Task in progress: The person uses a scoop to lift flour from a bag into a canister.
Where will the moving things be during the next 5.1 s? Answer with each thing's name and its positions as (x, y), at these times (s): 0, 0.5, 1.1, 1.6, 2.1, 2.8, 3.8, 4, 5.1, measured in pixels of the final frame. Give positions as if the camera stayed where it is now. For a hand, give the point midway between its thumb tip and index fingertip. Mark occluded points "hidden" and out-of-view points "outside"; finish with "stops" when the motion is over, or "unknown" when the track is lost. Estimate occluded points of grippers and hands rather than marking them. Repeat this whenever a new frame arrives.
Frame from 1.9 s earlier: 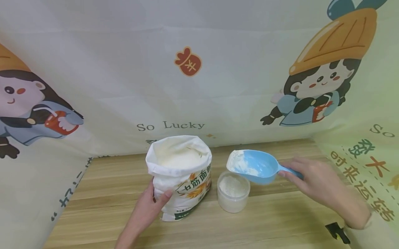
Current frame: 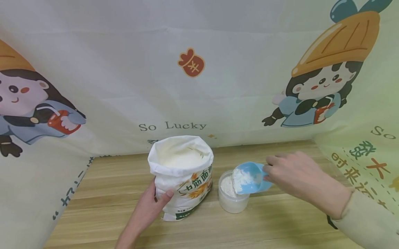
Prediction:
blue plastic scoop: (252, 178) (248, 177) (246, 174) (248, 174) (255, 167) (236, 147) (196, 146) (191, 151) (191, 161)
right hand: (258, 174) (258, 170) (257, 168) (256, 171) (263, 166) (253, 150) (215, 144) (207, 147) (205, 153)

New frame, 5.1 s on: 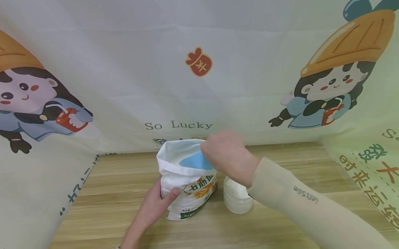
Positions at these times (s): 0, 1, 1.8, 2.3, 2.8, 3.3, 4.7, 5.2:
blue plastic scoop: (196, 161) (190, 158) (189, 156) (190, 155) (192, 151) (194, 151) (232, 144) (255, 156)
right hand: (210, 153) (204, 155) (200, 159) (201, 158) (205, 155) (208, 154) (244, 151) (266, 163)

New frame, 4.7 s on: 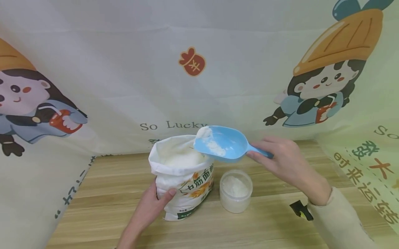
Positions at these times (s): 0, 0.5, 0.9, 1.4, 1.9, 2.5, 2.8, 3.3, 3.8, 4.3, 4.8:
blue plastic scoop: (226, 143) (249, 154) (260, 171) (261, 177) (259, 179) (256, 178) (253, 178) (247, 178) (246, 175) (247, 175) (258, 171)
right hand: (239, 150) (261, 161) (269, 173) (270, 176) (268, 176) (263, 173) (260, 172) (258, 170) (258, 170) (259, 170) (267, 171)

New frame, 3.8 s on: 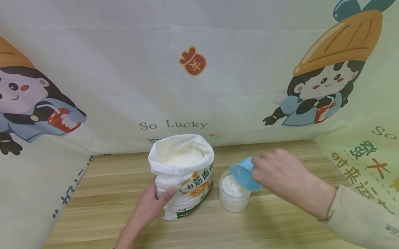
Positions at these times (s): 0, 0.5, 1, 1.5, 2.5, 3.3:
blue plastic scoop: (246, 175) (247, 175) (257, 171) (273, 169) (270, 182) (274, 185)
right hand: (258, 169) (259, 170) (267, 171) (281, 174) (273, 186) (283, 179)

